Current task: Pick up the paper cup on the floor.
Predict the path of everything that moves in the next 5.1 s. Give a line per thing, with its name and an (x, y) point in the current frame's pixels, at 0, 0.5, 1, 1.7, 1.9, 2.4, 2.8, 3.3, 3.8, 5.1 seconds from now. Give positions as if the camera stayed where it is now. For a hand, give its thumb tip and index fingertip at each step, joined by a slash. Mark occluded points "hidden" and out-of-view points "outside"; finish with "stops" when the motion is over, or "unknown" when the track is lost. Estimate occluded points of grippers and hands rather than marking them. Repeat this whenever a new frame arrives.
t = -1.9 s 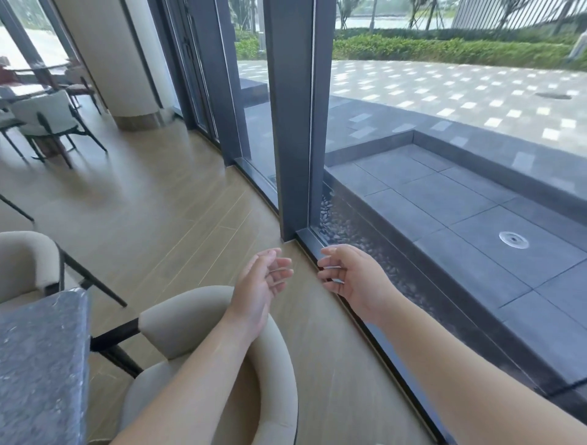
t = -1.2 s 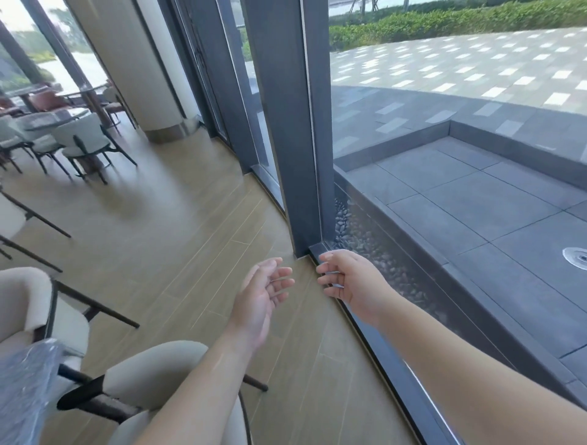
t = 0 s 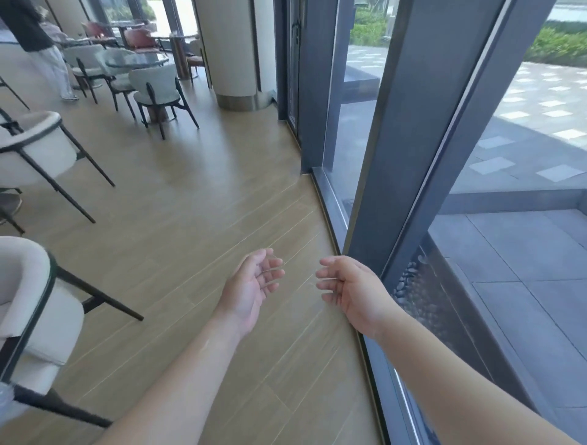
red paper cup: (181, 392) (181, 392) (181, 392) (181, 392) (181, 392) (181, 392) (181, 392) (181, 392) (181, 392) (158, 395)
left hand: (264, 253)/(274, 251) (229, 216)/(237, 214) (216, 188)/(219, 188) (112, 231)/(114, 230) (71, 235)/(75, 235) outside outside (60, 330)/(62, 327) (135, 374)/(135, 372) (151, 388)/(148, 409)
right hand: (331, 269)/(318, 265) (281, 212)/(270, 214) (252, 177)/(244, 180) (145, 204)/(138, 214) (100, 206)/(96, 217) (9, 254)/(13, 263) (5, 285)/(8, 290) (55, 309)/(57, 310) (121, 363)/(122, 365) (125, 383)/(127, 387)

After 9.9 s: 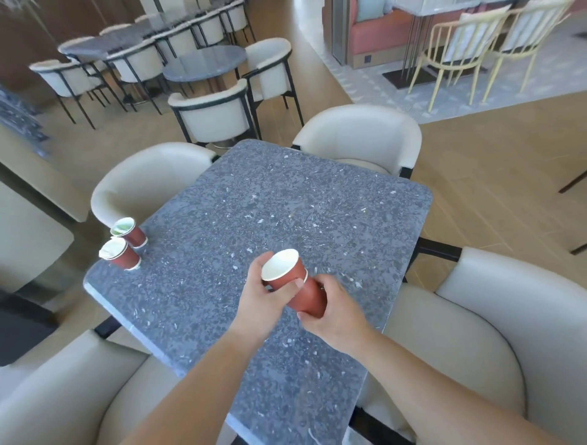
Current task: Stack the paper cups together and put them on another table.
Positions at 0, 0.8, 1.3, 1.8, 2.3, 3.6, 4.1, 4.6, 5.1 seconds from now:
red paper cup: (286, 273) (206, 366) (145, 426) outside outside outside outside outside outside
red paper cup: (305, 294) (234, 364) (179, 422) outside outside outside outside outside outside
left hand: (301, 285)/(278, 255) (210, 389)/(202, 345) outside/(134, 391) outside unknown
right hand: (297, 315)/(308, 283) (200, 409)/(227, 357) outside/(165, 418) outside unknown

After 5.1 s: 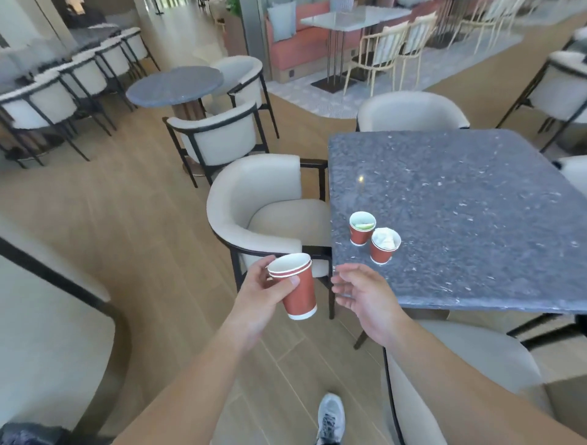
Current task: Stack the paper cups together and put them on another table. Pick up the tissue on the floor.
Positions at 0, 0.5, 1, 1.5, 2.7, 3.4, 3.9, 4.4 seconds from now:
red paper cup: (293, 278) (337, 223) (361, 247) (361, 229) (380, 249) hidden hidden hidden
red paper cup: (296, 291) (338, 234) (360, 253) (360, 234) (379, 259) hidden hidden hidden
left hand: (296, 281)/(279, 259) (341, 230)/(329, 215) (364, 261)/(361, 248) (353, 230)/(350, 227) outside unknown
right hand: (341, 276)/(336, 272) (376, 226)/(375, 222) (368, 254)/(369, 243) (371, 241)/(369, 234) outside unknown

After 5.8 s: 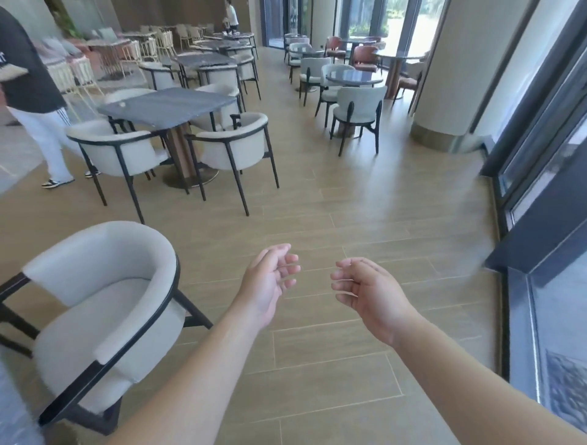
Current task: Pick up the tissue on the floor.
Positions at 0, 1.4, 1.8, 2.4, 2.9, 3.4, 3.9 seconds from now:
left hand: (285, 249)/(291, 247) (244, 141)/(243, 145) (193, 138)/(195, 138) (121, 131)/(123, 132) (111, 127)/(111, 129) (82, 123)/(82, 127) (15, 143)/(16, 148)
right hand: (346, 273)/(338, 266) (274, 148)/(269, 147) (223, 135)/(219, 134) (154, 121)/(150, 122) (133, 117)/(130, 118) (100, 111)/(97, 112) (33, 128)/(31, 130)

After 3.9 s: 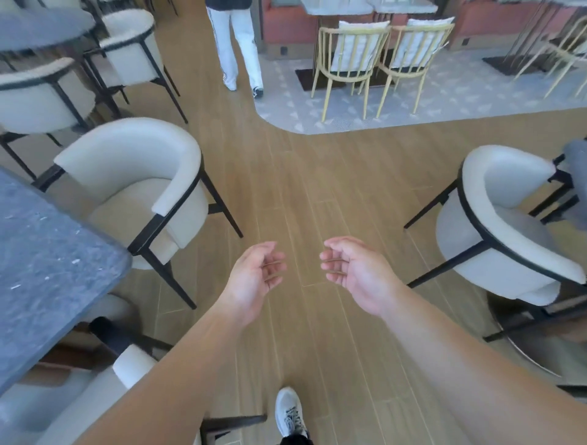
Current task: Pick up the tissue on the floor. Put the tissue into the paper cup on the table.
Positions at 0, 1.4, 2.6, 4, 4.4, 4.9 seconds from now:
crumpled white tissue: hidden hidden (217, 329) (213, 276) (175, 249) (111, 251)
left hand: (273, 248)/(277, 244) (194, 236)/(197, 233) (221, 325)/(216, 329) (213, 275)/(211, 276) (176, 247)/(174, 247) (111, 246)/(112, 248)
right hand: (329, 247)/(325, 245) (205, 204)/(200, 207) (222, 280)/(220, 283) (212, 252)/(209, 254) (176, 220)/(171, 224) (134, 210)/(129, 216)

